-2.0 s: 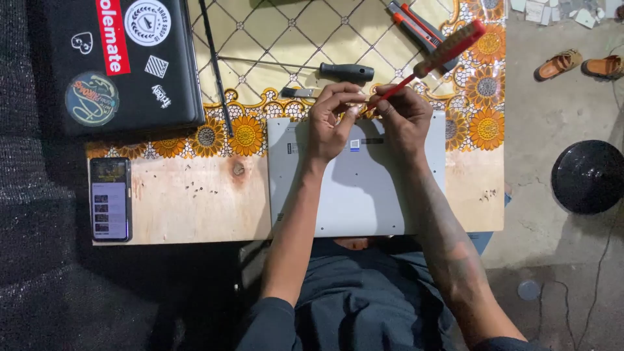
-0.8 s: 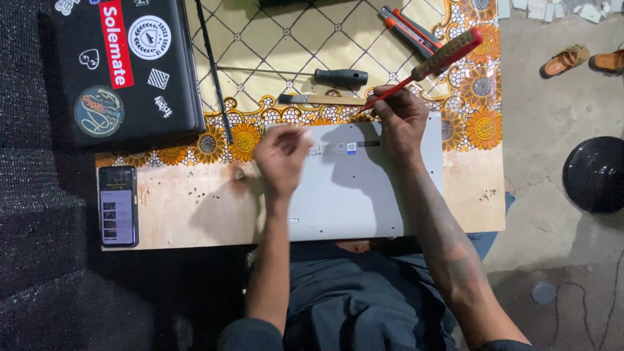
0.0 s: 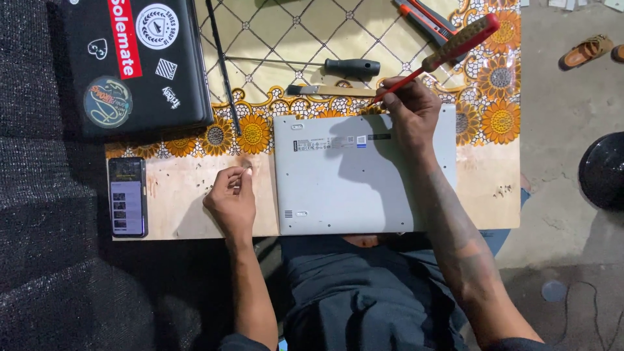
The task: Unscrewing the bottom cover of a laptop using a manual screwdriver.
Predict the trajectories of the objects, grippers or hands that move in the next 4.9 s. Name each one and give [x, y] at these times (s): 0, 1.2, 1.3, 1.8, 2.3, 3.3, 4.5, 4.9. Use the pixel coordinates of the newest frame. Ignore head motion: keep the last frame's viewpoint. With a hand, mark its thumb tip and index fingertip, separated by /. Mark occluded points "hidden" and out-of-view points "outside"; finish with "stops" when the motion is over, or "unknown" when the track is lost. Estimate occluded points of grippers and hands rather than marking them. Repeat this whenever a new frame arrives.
red and tan screwdriver: [435, 60] [435, 61] [435, 61] [447, 65] [556, 131] [505, 95] [519, 96] [485, 96]
left hand: [244, 174]/[241, 170] [240, 169]/[239, 162] [242, 167]/[243, 161] [237, 173]/[239, 166] [361, 159]/[365, 150] [446, 124]/[457, 103] [562, 115]/[566, 77] [494, 111]/[497, 92]
right hand: [385, 93]/[385, 81] [384, 94]/[384, 83] [384, 95]/[384, 81] [391, 91]/[395, 78] [477, 127]/[492, 120] [460, 105]/[461, 104] [479, 109]/[467, 102] [475, 106]/[453, 110]

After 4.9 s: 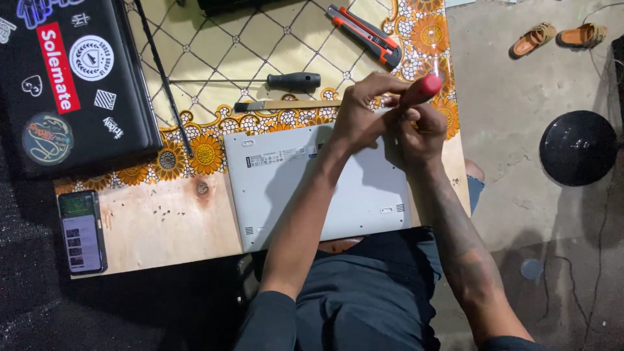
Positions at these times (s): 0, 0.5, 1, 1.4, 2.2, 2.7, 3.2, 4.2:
red and tan screwdriver: [411, 97] [414, 93] [412, 94] [425, 90] [420, 98] [426, 112] [428, 114] [438, 119]
left hand: [417, 110]/[417, 93] [404, 114]/[408, 97] [405, 114]/[408, 97] [406, 113]/[409, 93] [403, 110]/[406, 103] [407, 116]/[409, 108] [408, 117]/[415, 106] [394, 101]/[402, 96]
right hand: [407, 106]/[389, 112] [393, 111]/[385, 118] [393, 106]/[395, 115] [394, 108]/[390, 117] [397, 104]/[395, 116] [396, 114]/[396, 113] [396, 114]/[396, 124] [386, 115]/[393, 110]

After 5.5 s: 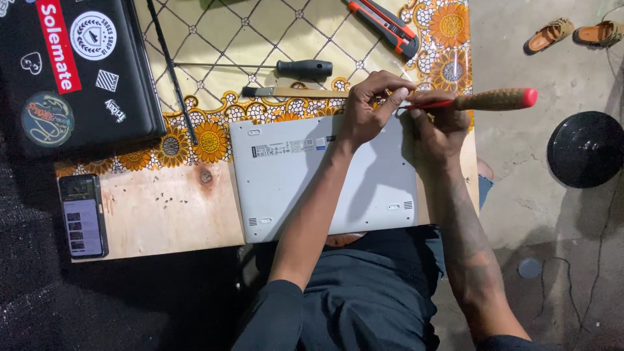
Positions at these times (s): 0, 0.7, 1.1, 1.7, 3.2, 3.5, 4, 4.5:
red and tan screwdriver: [468, 101] [473, 168] [468, 174] [445, 156] [437, 165] [448, 165] [436, 161] [447, 163]
left hand: [405, 87]/[416, 85] [402, 88]/[413, 86] [401, 91]/[411, 87] [408, 100]/[418, 93] [429, 171]/[440, 160] [429, 165]/[438, 155] [431, 172]/[435, 157] [418, 166]/[425, 155]
right hand: [406, 107]/[414, 102] [418, 160]/[424, 160] [418, 162]/[422, 161] [411, 162]/[411, 159] [415, 169]/[421, 168] [416, 162]/[419, 164] [410, 163]/[409, 168] [401, 160]/[410, 173]

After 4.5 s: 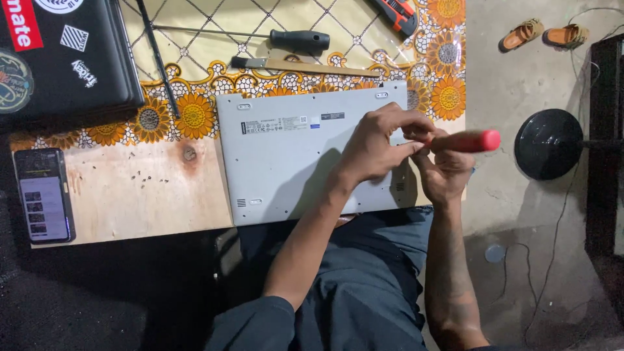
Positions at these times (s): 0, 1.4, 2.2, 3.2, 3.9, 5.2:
red and tan screwdriver: [450, 142] [439, 137] [474, 145] [486, 167] [484, 191] [445, 226]
left hand: [422, 146]/[431, 133] [424, 143]/[430, 135] [399, 134]/[405, 131] [220, 150]/[219, 145] [186, 155]/[187, 151] [396, 202]/[397, 185]
right hand: [402, 140]/[411, 153] [418, 138]/[412, 141] [416, 141]/[428, 133] [437, 150]/[445, 146] [438, 164]/[447, 162] [408, 204]/[409, 202]

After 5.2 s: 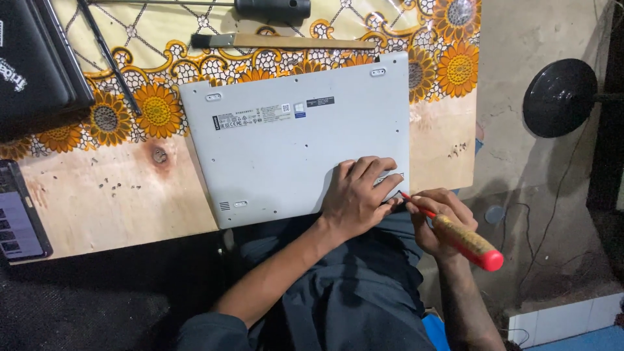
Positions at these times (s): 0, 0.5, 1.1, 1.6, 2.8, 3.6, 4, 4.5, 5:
red and tan screwdriver: [449, 228] [446, 238] [432, 239] [431, 245] [441, 237] [459, 234] [468, 234] [469, 230] [411, 236]
left hand: [394, 197]/[395, 181] [394, 197]/[397, 181] [474, 291]/[496, 295] [474, 289]/[465, 281] [390, 195]/[384, 190] [394, 192]/[393, 189] [395, 192]/[396, 190] [381, 194]/[384, 192] [197, 194]/[193, 204]
right hand: [407, 203]/[409, 200] [425, 229]/[401, 210] [419, 227]/[401, 218] [434, 233]/[419, 218] [404, 214]/[410, 209] [414, 207]/[422, 205] [421, 207]/[426, 206] [431, 211]/[426, 204] [376, 219]/[382, 222]

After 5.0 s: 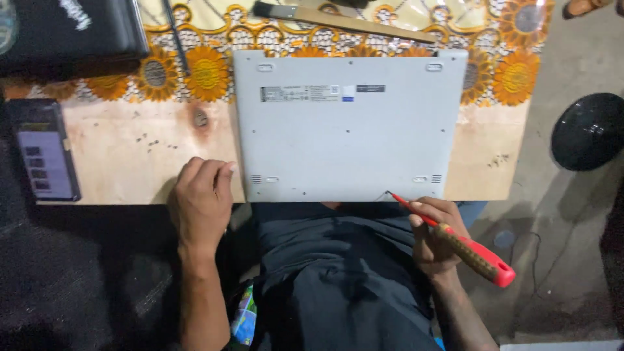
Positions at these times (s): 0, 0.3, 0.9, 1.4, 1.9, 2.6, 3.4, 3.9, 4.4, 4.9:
red and tan screwdriver: [449, 236] [451, 237] [455, 239] [457, 240] [450, 239] [420, 242] [413, 252] [412, 253] [433, 244] [434, 238]
left hand: [234, 162]/[228, 172] [220, 145]/[206, 154] [209, 144]/[200, 146] [200, 137]/[201, 131] [223, 149]/[224, 146] [460, 318]/[493, 305] [444, 292]/[448, 285] [436, 291]/[437, 266] [432, 279]/[427, 252] [386, 224]/[383, 202]
right hand: [410, 215]/[422, 217] [412, 212]/[431, 217] [419, 213]/[439, 220] [418, 215]/[434, 217] [412, 215]/[435, 221] [397, 217]/[394, 214] [396, 226]/[397, 216] [405, 227]/[396, 218] [404, 226]/[401, 214] [396, 223]/[407, 215]

